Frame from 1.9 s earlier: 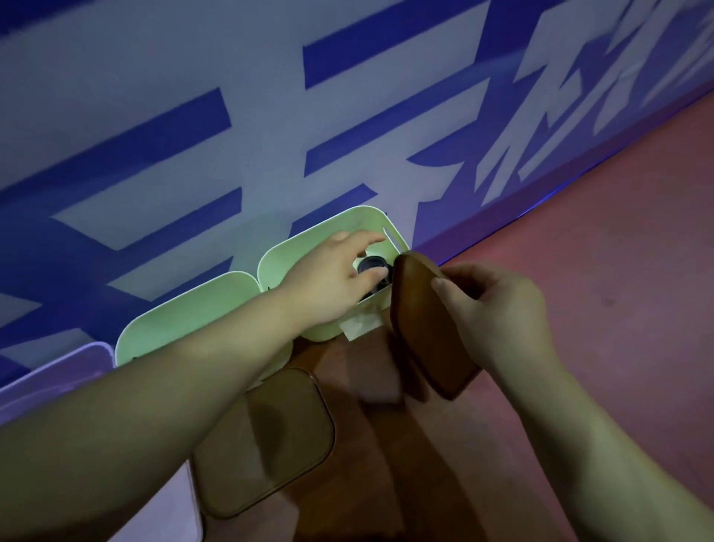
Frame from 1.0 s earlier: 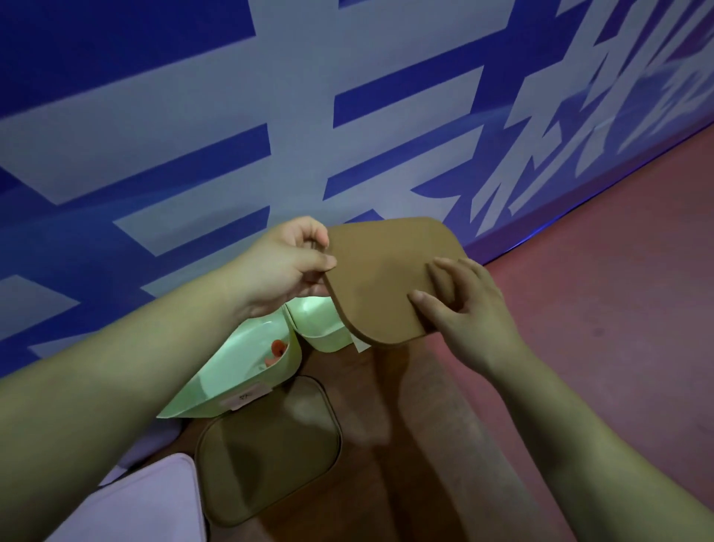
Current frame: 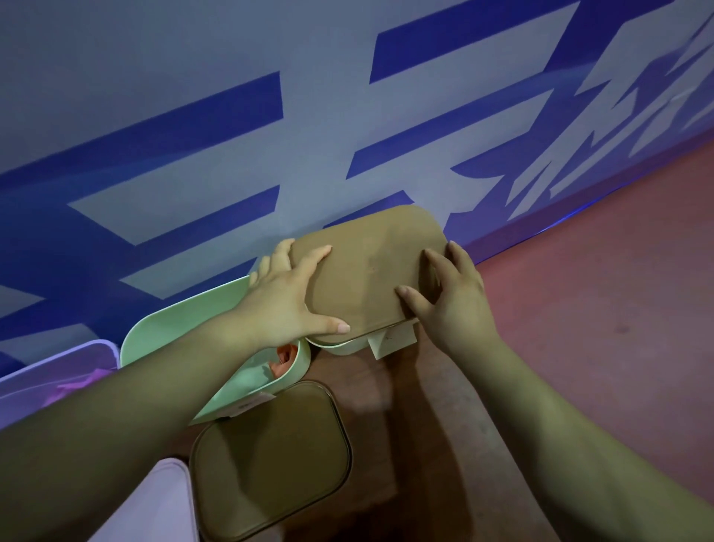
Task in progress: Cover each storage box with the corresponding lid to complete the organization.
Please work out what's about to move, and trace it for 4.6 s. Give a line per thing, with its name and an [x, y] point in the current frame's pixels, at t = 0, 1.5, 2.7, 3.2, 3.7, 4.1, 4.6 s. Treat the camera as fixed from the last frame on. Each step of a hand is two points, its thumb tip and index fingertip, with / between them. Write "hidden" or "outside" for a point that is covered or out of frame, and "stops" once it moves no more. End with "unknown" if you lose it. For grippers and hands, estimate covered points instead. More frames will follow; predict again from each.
brown wooden lid: [271, 458] [271, 458] [268, 465] [208, 421] [211, 347] [206, 337] [208, 342]
left hand: [349, 327]/[326, 244] [250, 452]/[221, 377] [188, 537]/[204, 507] [108, 393]/[119, 379] [187, 431]/[166, 333] [199, 412]/[174, 330] [208, 411]/[178, 333]
right hand: [402, 289]/[428, 250] [335, 441]/[343, 399] [319, 472]/[319, 424] [280, 379]/[278, 346] [267, 290]/[271, 274] [255, 309]/[258, 279] [250, 376]/[252, 312]

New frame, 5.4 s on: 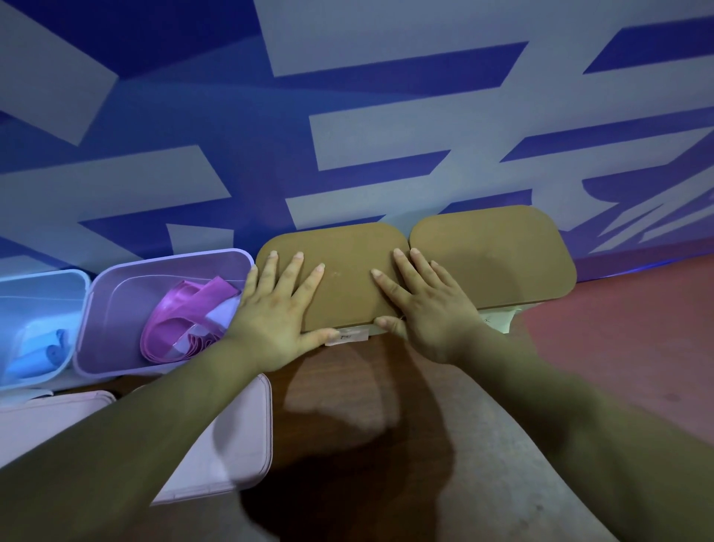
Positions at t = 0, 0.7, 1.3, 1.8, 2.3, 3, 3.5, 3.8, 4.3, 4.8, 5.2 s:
pale pink plastic lid: [195, 438] [195, 438] [195, 438] [195, 438] [195, 438] [195, 438] [153, 488] [136, 494] [121, 370] [171, 325] [183, 306]
left hand: [337, 329]/[316, 264] [327, 334]/[317, 266] [326, 335]/[328, 284] [332, 325]/[337, 280] [289, 366]/[282, 313] outside/[157, 482] outside/[115, 512] [59, 534]/[7, 457] [71, 476]/[26, 364] [132, 406]/[110, 326] [153, 372]/[135, 303]
right hand: [379, 314]/[380, 268] [389, 316]/[385, 278] [393, 309]/[386, 286] [390, 316]/[382, 290] [372, 345]/[366, 303] [251, 514]/[239, 467] outside/[195, 504] [107, 465]/[126, 431] [137, 306]/[155, 303] [215, 275]/[217, 260] [192, 352]/[214, 291]

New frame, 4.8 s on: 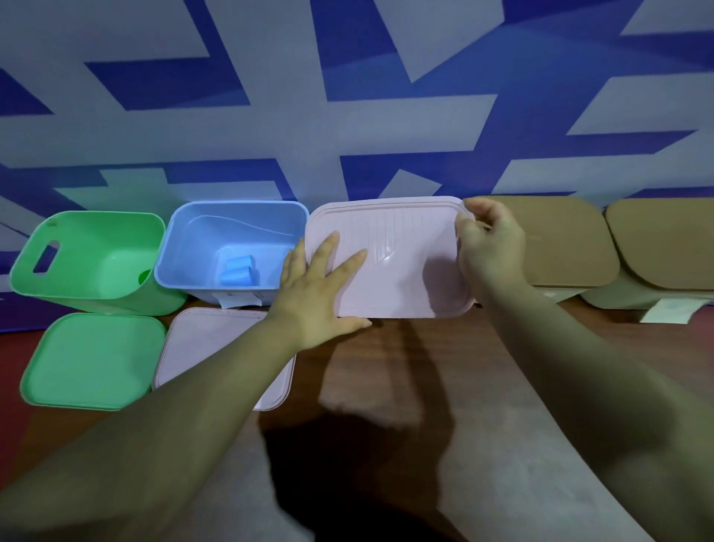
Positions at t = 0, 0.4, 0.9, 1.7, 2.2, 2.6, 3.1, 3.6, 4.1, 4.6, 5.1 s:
pale pink plastic lid: [389, 258] [390, 245] stops
left hand: [370, 318]/[360, 247] [376, 295]/[361, 235] [372, 292]/[358, 234] [370, 287]/[358, 237] [367, 287]/[358, 235] [367, 289]/[357, 235] [364, 295]/[354, 244] [363, 291]/[353, 241] [365, 287]/[354, 237] [361, 294]/[349, 245] [364, 289]/[360, 242]
right hand: [467, 215]/[465, 203] [421, 282]/[431, 235] [419, 284]/[427, 233] [417, 283]/[425, 235] [424, 285]/[434, 247] [427, 285]/[435, 250] [424, 288]/[432, 256] [425, 287]/[430, 253] [426, 290]/[429, 257] [427, 299]/[432, 260] [445, 290]/[467, 241]

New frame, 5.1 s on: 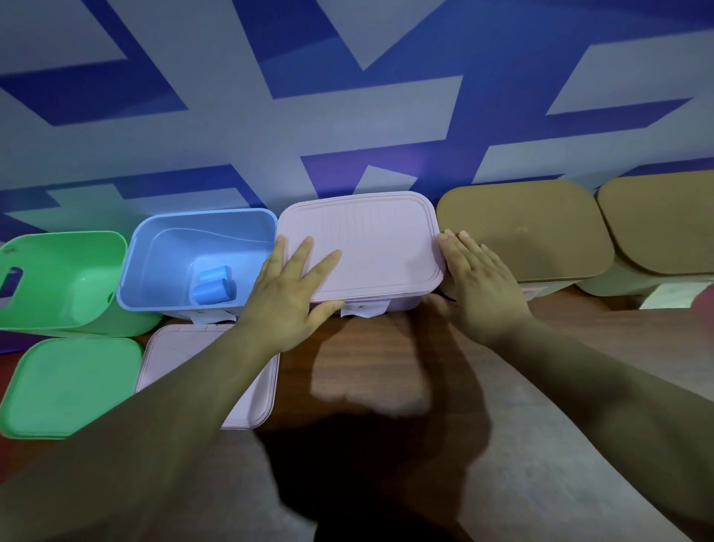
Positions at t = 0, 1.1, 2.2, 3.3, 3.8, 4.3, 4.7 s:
pale pink plastic lid: [201, 368] [201, 368] [190, 385] [254, 432] [231, 461] [136, 337] [157, 270]
left hand: [337, 299]/[331, 248] [341, 292]/[333, 247] [225, 414]/[208, 373] [234, 466]/[249, 433] [152, 422]/[152, 388] [106, 417]/[90, 322] [133, 335]/[125, 258]
right hand: [427, 293]/[447, 238] [428, 287]/[441, 247] [297, 409]/[303, 369] [317, 456]/[320, 406] [286, 388]/[288, 355] [222, 260]/[242, 245] [202, 238]/[231, 215]

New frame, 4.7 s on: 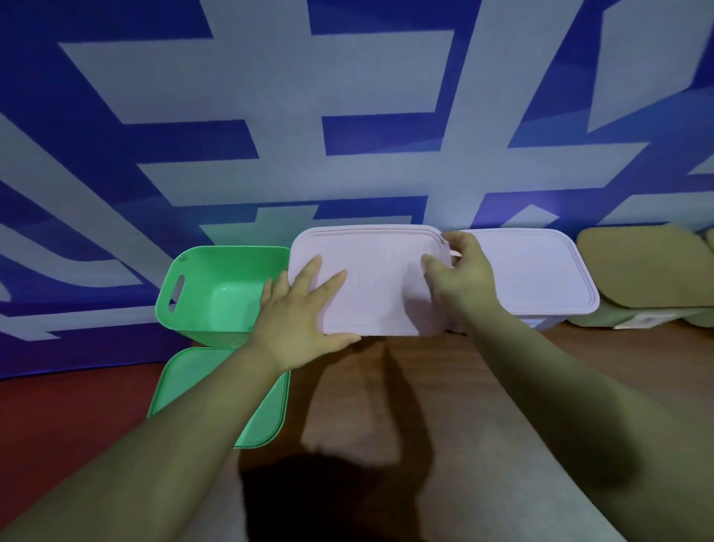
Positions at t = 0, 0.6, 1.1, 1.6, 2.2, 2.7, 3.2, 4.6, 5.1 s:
green plastic lid: [218, 394] [218, 394] [218, 394] [218, 394] [218, 394] [218, 394] [273, 452] [304, 428] [223, 321]
left hand: [356, 335]/[341, 268] [362, 313]/[340, 263] [363, 320]/[343, 267] [359, 305]/[343, 266] [347, 312]/[326, 268] [236, 465]/[220, 424] outside/[246, 488] [240, 494]/[182, 419] [164, 455]/[116, 340]
right hand: [426, 253]/[442, 236] [407, 313]/[415, 270] [413, 318]/[415, 281] [413, 313]/[411, 278] [404, 323]/[406, 286] [302, 465]/[298, 412] [321, 537]/[299, 494] [374, 480]/[378, 425] [288, 330]/[303, 282]

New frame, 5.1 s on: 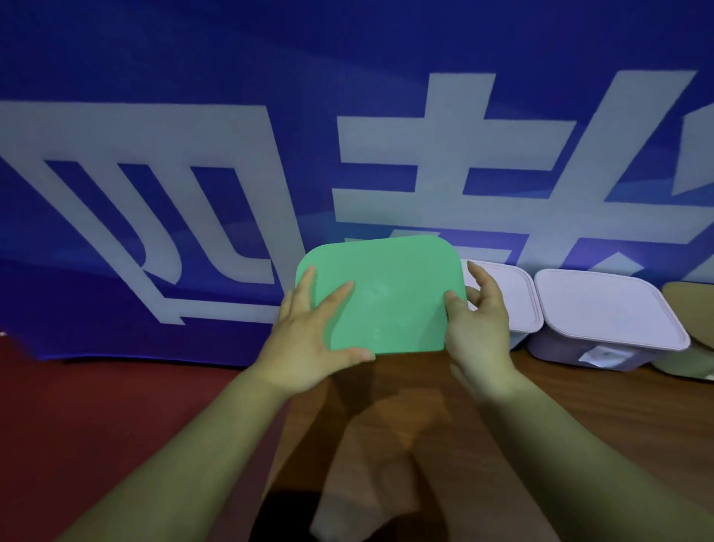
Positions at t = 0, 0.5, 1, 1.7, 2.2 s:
green plastic lid: [382, 295] [355, 274] [365, 281] [363, 288] [362, 289]
left hand: [372, 354]/[347, 279] [333, 307]/[331, 259] [344, 306]/[345, 264] [343, 314]/[342, 272] [344, 315]/[340, 272]
right hand: [452, 291]/[467, 261] [381, 299]/[401, 257] [392, 309]/[406, 271] [394, 319]/[401, 284] [386, 314]/[403, 286]

